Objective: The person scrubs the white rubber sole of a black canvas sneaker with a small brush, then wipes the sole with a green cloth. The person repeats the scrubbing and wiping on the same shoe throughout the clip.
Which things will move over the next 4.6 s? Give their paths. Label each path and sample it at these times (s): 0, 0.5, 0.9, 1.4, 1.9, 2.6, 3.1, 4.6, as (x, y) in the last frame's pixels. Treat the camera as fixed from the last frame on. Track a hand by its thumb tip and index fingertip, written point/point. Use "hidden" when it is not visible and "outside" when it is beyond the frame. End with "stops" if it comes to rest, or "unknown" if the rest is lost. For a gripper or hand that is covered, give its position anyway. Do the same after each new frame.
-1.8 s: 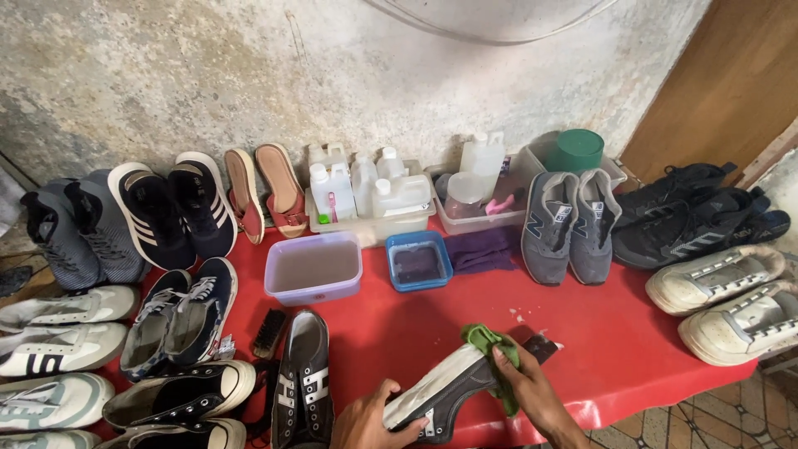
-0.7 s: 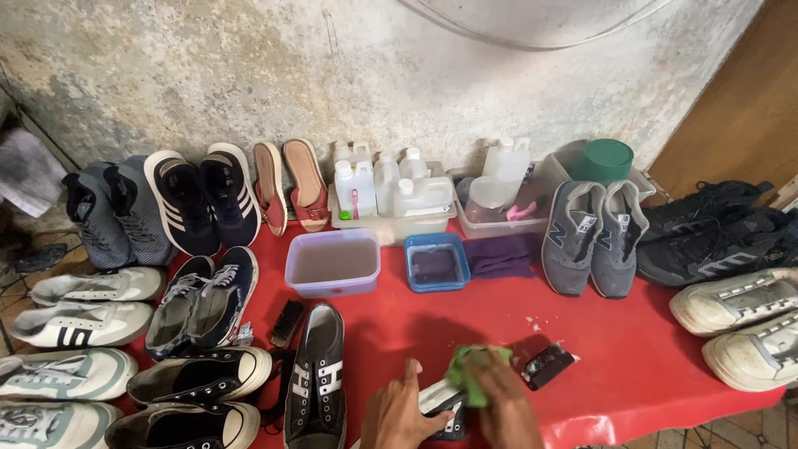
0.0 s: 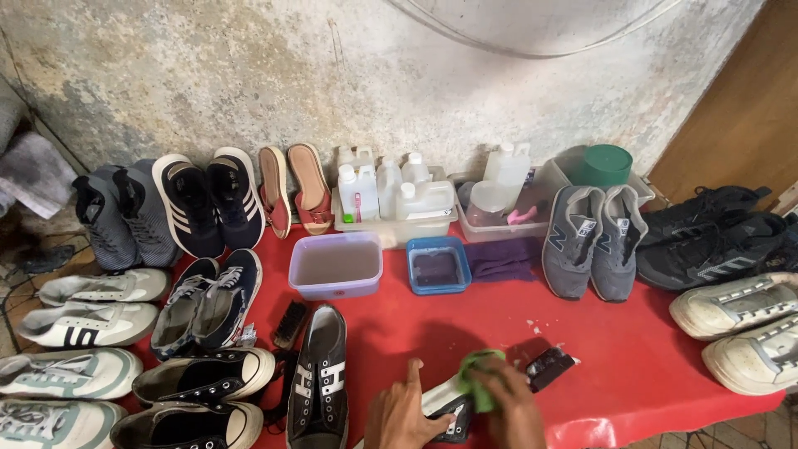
black canvas sneaker with white sole: (443, 409) (447, 404) (479, 387) (445, 401) (424, 410) (434, 409) (455, 403) (483, 379)
green cloth: (479, 375) (494, 368) (452, 400) (478, 373) (467, 383) (464, 375) (514, 377) (441, 388)
left hand: (453, 418)/(419, 368) (453, 419)/(419, 367) (423, 426)/(419, 369) (452, 412)/(421, 369) (428, 428)/(411, 376) (431, 427)/(412, 387) (405, 431)/(406, 399) (414, 427)/(405, 395)
right hand: (501, 405)/(468, 374) (516, 395)/(486, 368) (427, 430)/(426, 407) (471, 390)/(465, 375) (430, 413)/(433, 389) (469, 391)/(461, 378) (512, 368)/(497, 357) (430, 410)/(420, 402)

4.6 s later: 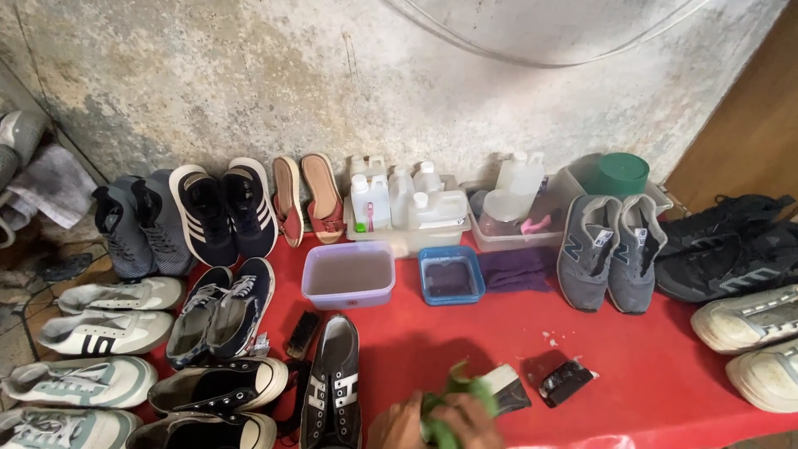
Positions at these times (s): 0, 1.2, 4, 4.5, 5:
black canvas sneaker with white sole: (499, 393) (493, 388) (470, 426) (463, 425) (454, 411)
green cloth: (456, 402) (450, 406) (629, 375) stops
left hand: (429, 441)/(420, 408) (426, 423)/(417, 401) unknown
right hand: (445, 424)/(434, 416) (431, 424)/(425, 419) (522, 412)/(529, 403) (517, 423)/(529, 397) (511, 411)/(537, 389)

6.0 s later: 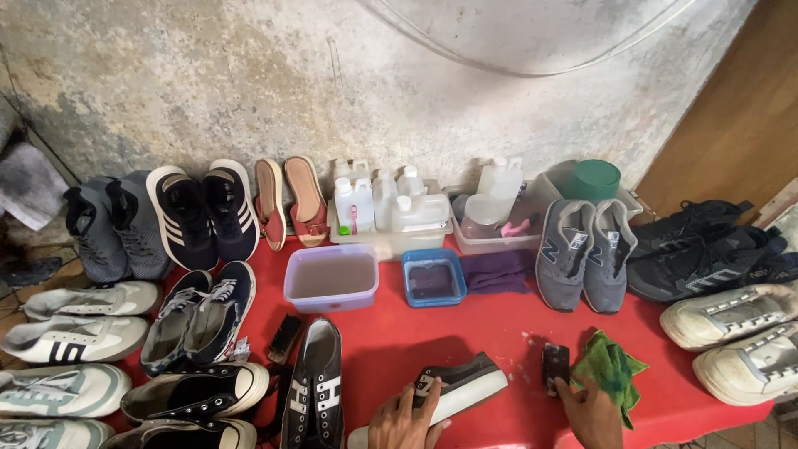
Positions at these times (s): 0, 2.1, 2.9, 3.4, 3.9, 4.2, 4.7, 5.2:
small black scrubbing brush: (556, 368) (460, 277) (458, 293) (510, 384) (510, 385) (511, 385) (512, 381) (518, 379)
right hand: (559, 380)/(572, 379) (455, 295)/(472, 277) (465, 310)/(465, 286) (525, 393)/(513, 368) (493, 400)/(503, 368) (487, 399)/(512, 361) (488, 398)/(508, 364) (508, 394)/(519, 368)

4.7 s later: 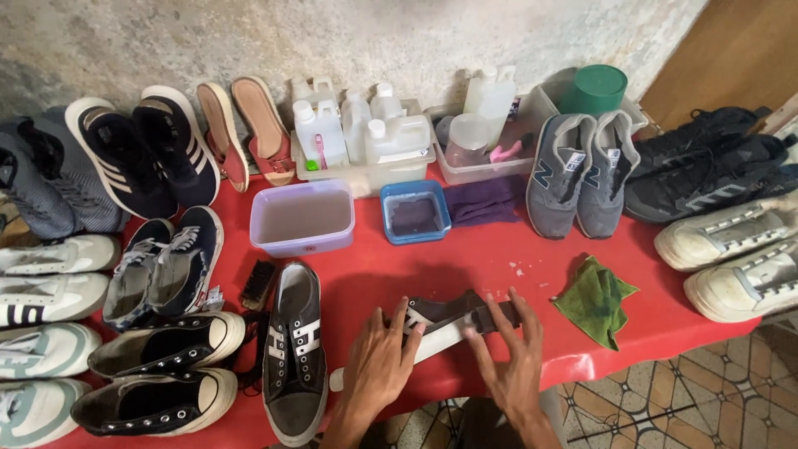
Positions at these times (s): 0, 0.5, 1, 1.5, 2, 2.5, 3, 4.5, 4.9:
small black scrubbing brush: (494, 317) (502, 314) (488, 326) (455, 338) (484, 324) (497, 319) (500, 317) (460, 334) (491, 323)
right hand: (469, 334)/(490, 298) (490, 328)/(503, 300) (467, 344)/(478, 312) (433, 359)/(445, 323) (475, 338)/(489, 309) (504, 329)/(501, 308) (488, 327)/(495, 309) (437, 356)/(444, 323) (471, 332)/(478, 311)

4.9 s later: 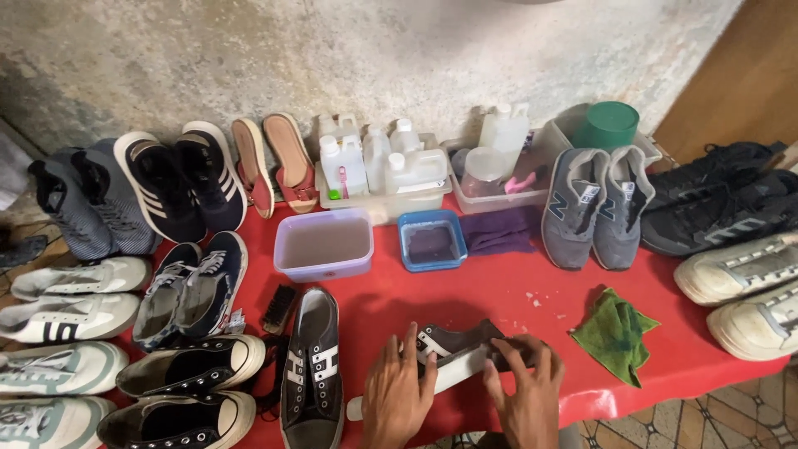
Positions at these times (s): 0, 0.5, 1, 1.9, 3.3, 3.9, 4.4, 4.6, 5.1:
small black scrubbing brush: (507, 355) (494, 362) (492, 363) (489, 364) (493, 358) (484, 365) (496, 359) (512, 352) (501, 358)
right hand: (488, 364)/(495, 342) (476, 377)/(478, 350) (473, 382)/(475, 356) (470, 382)/(473, 362) (475, 372)/(476, 348) (463, 380)/(467, 361) (475, 367)/(481, 348) (489, 358)/(498, 339) (475, 364)/(481, 345)

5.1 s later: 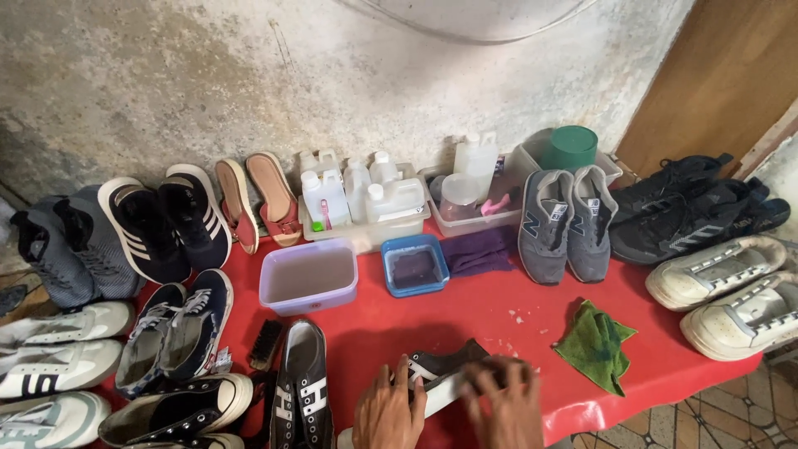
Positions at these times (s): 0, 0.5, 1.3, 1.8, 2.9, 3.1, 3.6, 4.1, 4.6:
small black scrubbing brush: (486, 377) (475, 385) (488, 378) (508, 366) (509, 369) (494, 379) (502, 372) (498, 371) (472, 389)
right hand: (462, 385)/(466, 366) (452, 401)/(452, 377) (469, 385)/(472, 367) (489, 373)/(492, 355) (506, 375)/(501, 360) (483, 392)/(485, 370) (483, 379)/(486, 359) (481, 381)/(485, 361) (454, 405)/(453, 382)

